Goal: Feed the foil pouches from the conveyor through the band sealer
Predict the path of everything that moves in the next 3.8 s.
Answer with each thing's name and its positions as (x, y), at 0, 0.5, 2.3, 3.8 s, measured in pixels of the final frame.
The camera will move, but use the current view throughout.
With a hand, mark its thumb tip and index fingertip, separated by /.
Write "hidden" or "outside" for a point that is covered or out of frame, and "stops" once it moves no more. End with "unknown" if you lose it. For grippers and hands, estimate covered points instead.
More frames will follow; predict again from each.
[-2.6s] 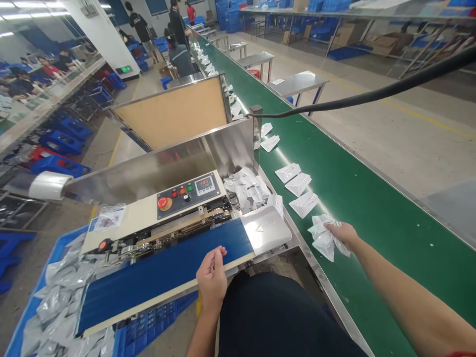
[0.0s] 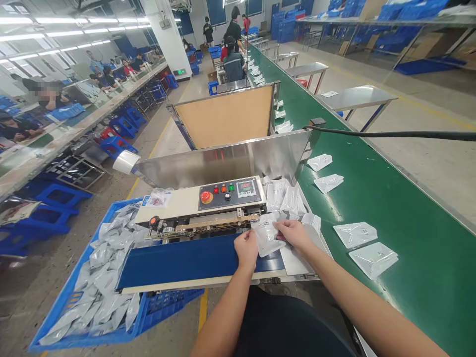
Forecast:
white foil pouch: (268, 234) (229, 240) hidden hidden
white foil pouch: (373, 259) (378, 267) (209, 244) hidden
white foil pouch: (355, 234) (355, 234) (349, 230) (237, 239)
left hand: (255, 226)/(259, 232) (213, 257)/(214, 253) (271, 248)/(272, 240) (218, 244)/(220, 241)
right hand: (270, 221)/(276, 229) (376, 253)/(378, 253) (349, 232)/(354, 240) (311, 212)/(322, 222)

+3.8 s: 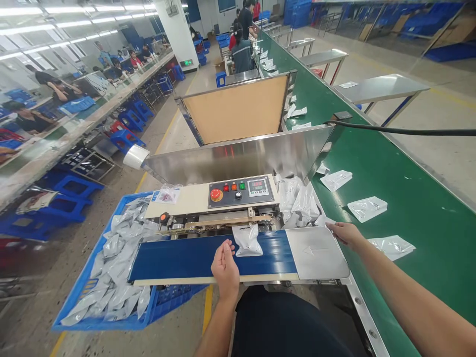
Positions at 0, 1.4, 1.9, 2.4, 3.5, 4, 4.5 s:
white foil pouch: (324, 222) (247, 240) (247, 240) (247, 240) hidden hidden hidden
white foil pouch: (391, 247) (391, 247) (383, 234) (314, 264) (274, 238) (233, 238) (233, 238)
white foil pouch: (367, 208) (367, 208) (367, 208) (367, 208) (367, 208) (435, 315) (411, 259)
left hand: (227, 244)/(229, 240) (226, 244)/(225, 241) (293, 249)/(290, 237) (294, 241)/(297, 245) (264, 229)/(265, 233) (219, 244)/(214, 240) (283, 254)/(279, 246)
right hand: (325, 213)/(336, 225) (398, 244)/(405, 247) (353, 235)/(355, 235) (310, 244)/(308, 250) (282, 225)/(284, 231) (404, 260)/(413, 267) (370, 247)/(369, 249)

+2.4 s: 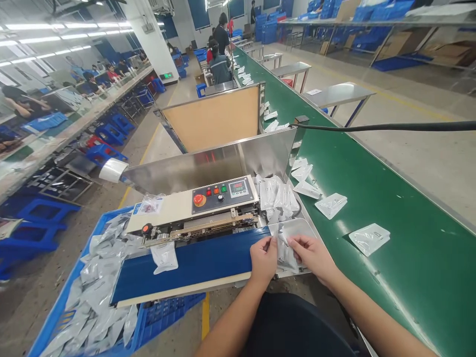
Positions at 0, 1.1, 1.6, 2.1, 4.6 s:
white foil pouch: (286, 250) (259, 236) (221, 242) (221, 242) hidden
white foil pouch: (370, 238) (370, 238) (389, 281) (351, 231) (162, 257)
left hand: (275, 235)/(279, 239) (249, 228)/(251, 232) (207, 249)/(202, 247) (265, 248)/(263, 242) (228, 263)/(227, 262)
right hand: (289, 236)/(289, 243) (264, 222)/(267, 228) (370, 240)/(379, 245) (339, 231)/(340, 234) unknown

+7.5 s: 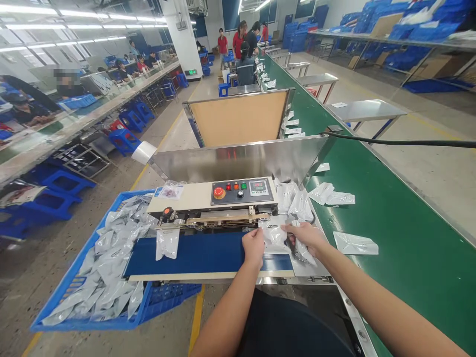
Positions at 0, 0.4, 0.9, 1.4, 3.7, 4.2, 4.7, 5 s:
white foil pouch: (303, 252) (303, 258) (287, 249) (293, 248) hidden hidden hidden hidden
white foil pouch: (274, 236) (242, 237) (242, 237) (242, 237) hidden hidden hidden hidden
white foil pouch: (341, 198) (341, 198) (341, 198) (341, 198) (341, 198) (360, 264) (282, 233) (254, 238)
white foil pouch: (356, 244) (356, 244) (356, 244) (356, 244) (418, 258) (473, 296) (314, 241) (291, 237)
white foil pouch: (363, 250) (363, 250) (363, 250) (363, 250) (397, 269) (373, 286) (324, 252) (314, 249)
left hand: (265, 223)/(267, 231) (257, 246)/(257, 243) (288, 241)/(292, 242) (286, 236)/(285, 251) (246, 284)/(241, 280) (317, 249)/(316, 253) (272, 225)/(270, 243) (246, 228)/(250, 243)
right hand: (280, 226)/(288, 227) (284, 228)/(286, 226) (293, 240)/(290, 241) (299, 238)/(300, 246) (399, 252)/(395, 255) (348, 251)/(343, 250) (289, 225)/(291, 226) (284, 222)/(286, 227)

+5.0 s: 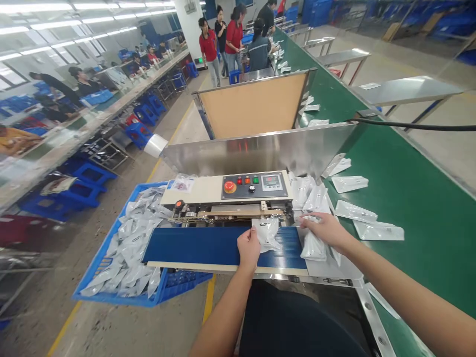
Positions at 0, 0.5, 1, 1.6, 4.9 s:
white foil pouch: (266, 234) (229, 234) (229, 234) (229, 234) hidden
white foil pouch: (313, 245) (298, 251) (309, 241) (265, 234) hidden
white foil pouch: (333, 252) (323, 269) (351, 272) (321, 261) (188, 236)
left hand: (257, 222)/(260, 237) (301, 251)/(295, 238) (295, 227)/(294, 243) (255, 222)/(258, 231) (285, 246)/(280, 243)
right hand: (298, 219)/(300, 223) (293, 228)/(295, 225) (315, 231)/(322, 239) (292, 230)/(295, 232) (430, 321)/(424, 324)

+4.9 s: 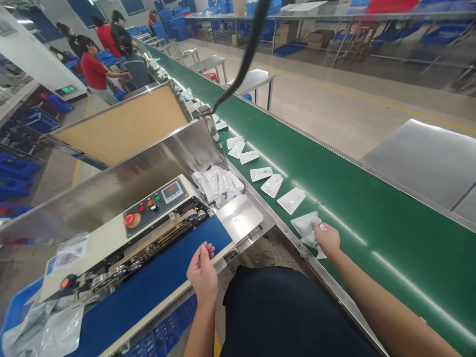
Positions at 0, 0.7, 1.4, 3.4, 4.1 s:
white foil pouch: (292, 200) (235, 221) (193, 249) hidden hidden
white foil pouch: (306, 224) (236, 229) (225, 233) (152, 273) (152, 273)
white foil pouch: (314, 241) (207, 248) (195, 253) (164, 255) (179, 241)
left hand: (204, 246)/(206, 244) (214, 224)/(222, 234) (179, 256)/(176, 250) (202, 235)/(211, 229) (194, 228)/(203, 235)
right hand: (310, 222)/(311, 225) (223, 218)/(235, 215) (212, 217)/(220, 217) (204, 219)/(207, 214) (207, 220)/(214, 223)

